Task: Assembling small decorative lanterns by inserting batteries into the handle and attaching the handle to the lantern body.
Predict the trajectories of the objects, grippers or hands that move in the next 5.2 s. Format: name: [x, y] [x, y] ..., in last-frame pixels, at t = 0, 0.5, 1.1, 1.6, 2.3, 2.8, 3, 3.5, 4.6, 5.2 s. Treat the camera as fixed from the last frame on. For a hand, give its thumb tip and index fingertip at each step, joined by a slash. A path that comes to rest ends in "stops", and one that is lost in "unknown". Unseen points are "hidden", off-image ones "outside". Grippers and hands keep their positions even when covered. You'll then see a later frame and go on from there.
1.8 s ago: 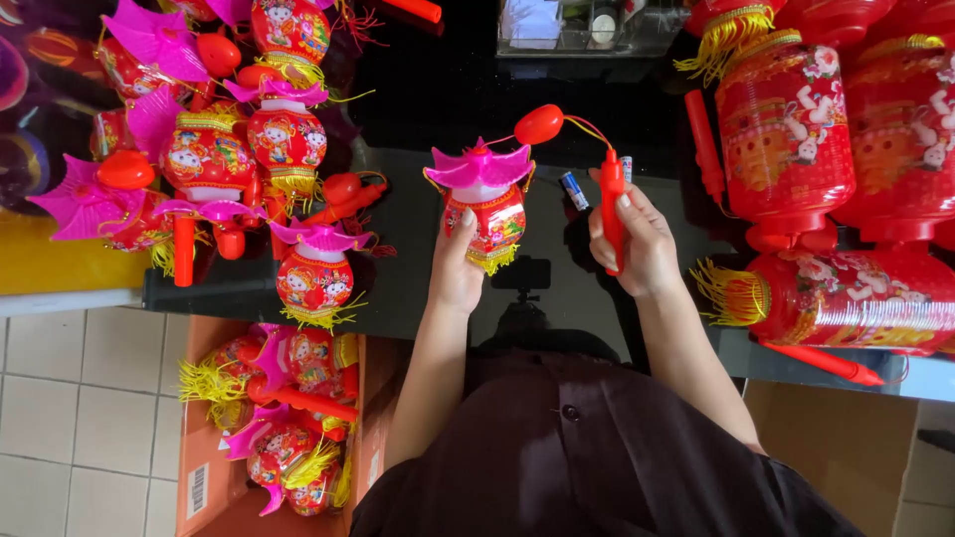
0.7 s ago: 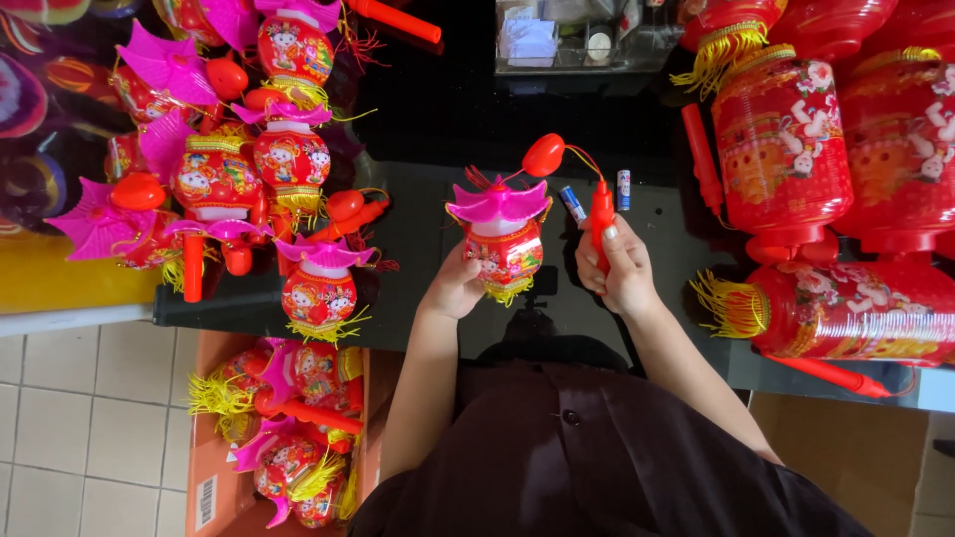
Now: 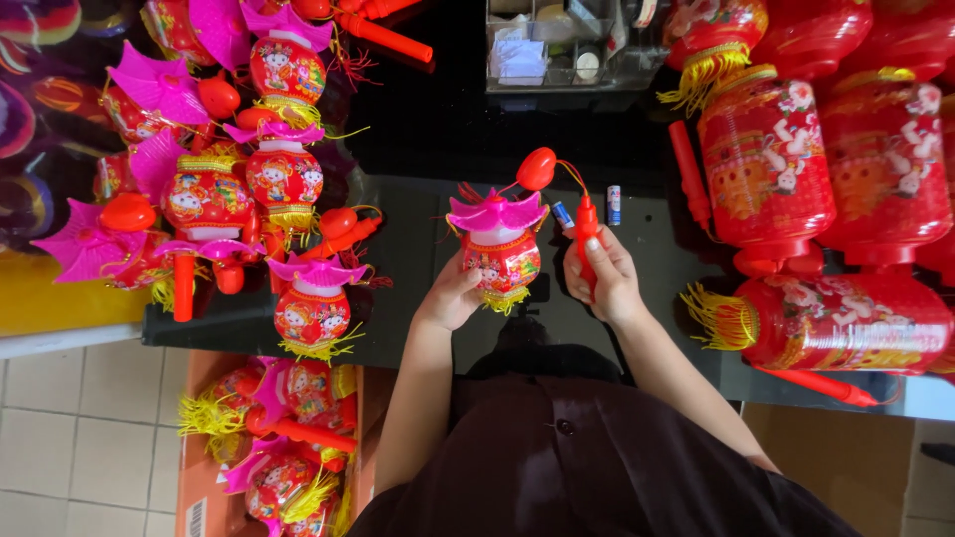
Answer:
left hand: [480, 270]/[497, 235] [482, 267]/[495, 229] [487, 270]/[492, 233] [475, 250]/[485, 222] [480, 249]/[494, 221] [480, 259]/[498, 230] stops

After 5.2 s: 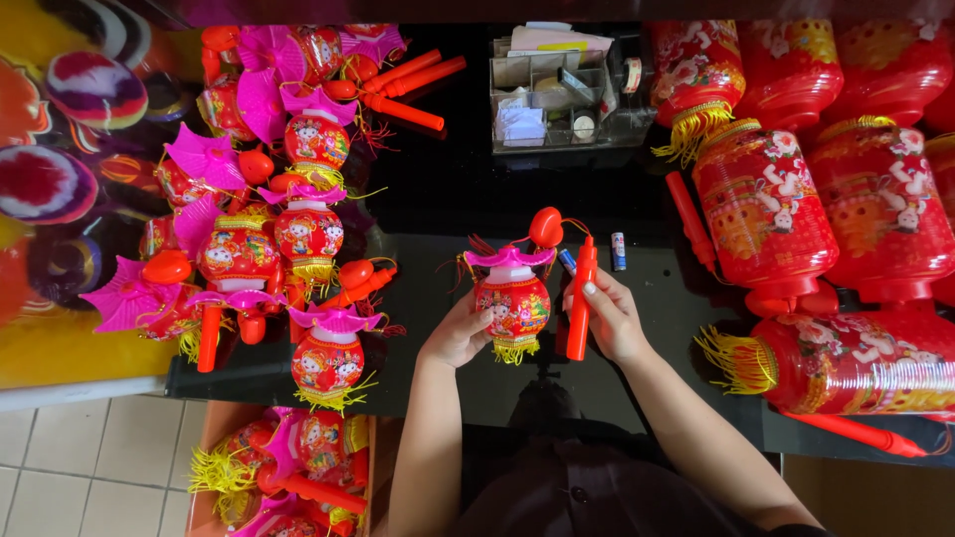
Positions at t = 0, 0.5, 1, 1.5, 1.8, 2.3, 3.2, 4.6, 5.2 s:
red lantern handle: [582, 298] [583, 298] [581, 295] [588, 289] [590, 282] [598, 282] [600, 282] [594, 277] [591, 279]
right hand: [587, 284]/[568, 284] [587, 283]/[569, 281] [587, 281]/[570, 278] [596, 278]/[578, 279] [595, 275]/[578, 277] [606, 268]/[586, 276] [604, 272]/[594, 278] [599, 269]/[575, 273] [595, 270]/[573, 267]

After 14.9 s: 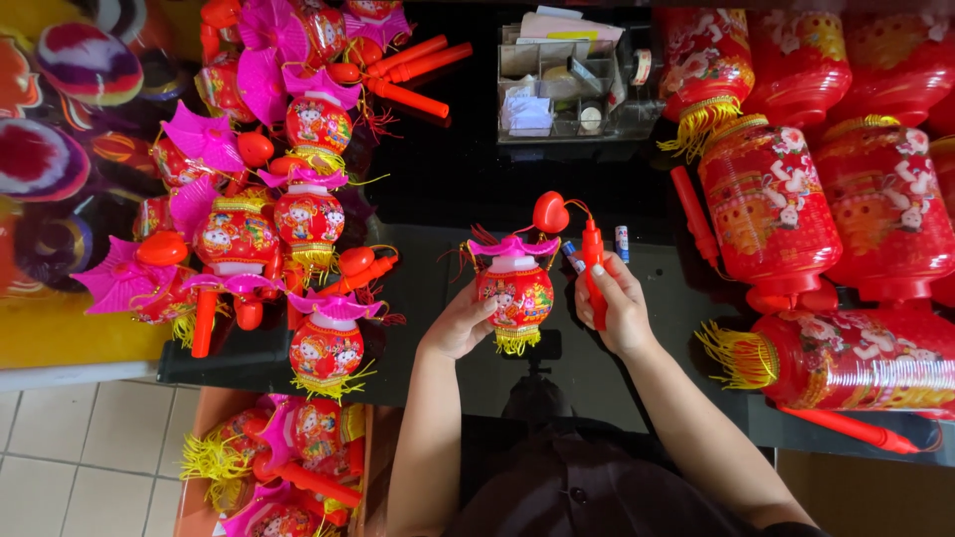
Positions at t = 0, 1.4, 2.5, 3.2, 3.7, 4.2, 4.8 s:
small red lantern with pink roof: [513, 294] [506, 295] [501, 267] [483, 263] [487, 264] [479, 265] [484, 275]
red lantern handle: [594, 273] [593, 295] [573, 274] [582, 265] [593, 264] [587, 269] [588, 253]
left hand: [493, 299]/[512, 268] [487, 302]/[512, 287] [490, 271]/[511, 251] [464, 264]/[489, 254] [467, 266]/[492, 250] [458, 265]/[485, 254] [488, 278]/[479, 256]
right hand: [595, 266]/[578, 258] [595, 282]/[584, 287] [575, 266]/[556, 261] [590, 245]/[566, 249] [599, 244]/[573, 257] [590, 249]/[566, 258] [598, 245]/[572, 250]

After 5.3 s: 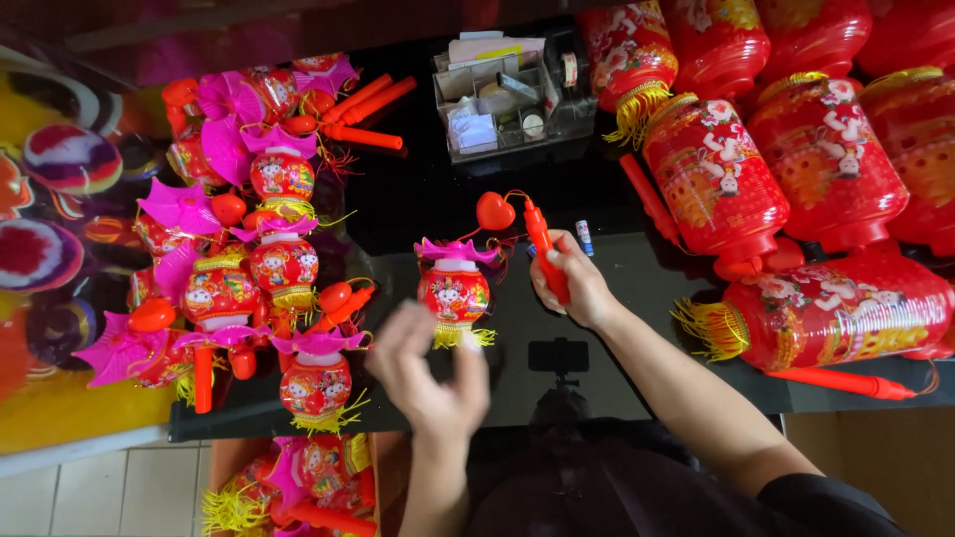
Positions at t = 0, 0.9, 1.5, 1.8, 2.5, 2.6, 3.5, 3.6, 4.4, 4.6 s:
red lantern handle: [545, 252] [542, 242] [532, 250] [536, 256] [533, 255] [536, 257] [532, 258] stops
left hand: [470, 334]/[433, 319] [517, 235]/[522, 218] [492, 223]/[512, 221] [498, 224]/[517, 224] [495, 223]/[514, 224] [496, 223]/[515, 223] [491, 224]/[512, 224] stops
right hand: [549, 249]/[534, 242] [569, 249]/[561, 233] [543, 267]/[559, 250] [552, 267]/[561, 272] [540, 271]/[553, 247] [543, 272]/[555, 245] [536, 273]/[550, 267] [545, 273]/[551, 268] [536, 266]/[533, 254] [541, 266]/[543, 246]

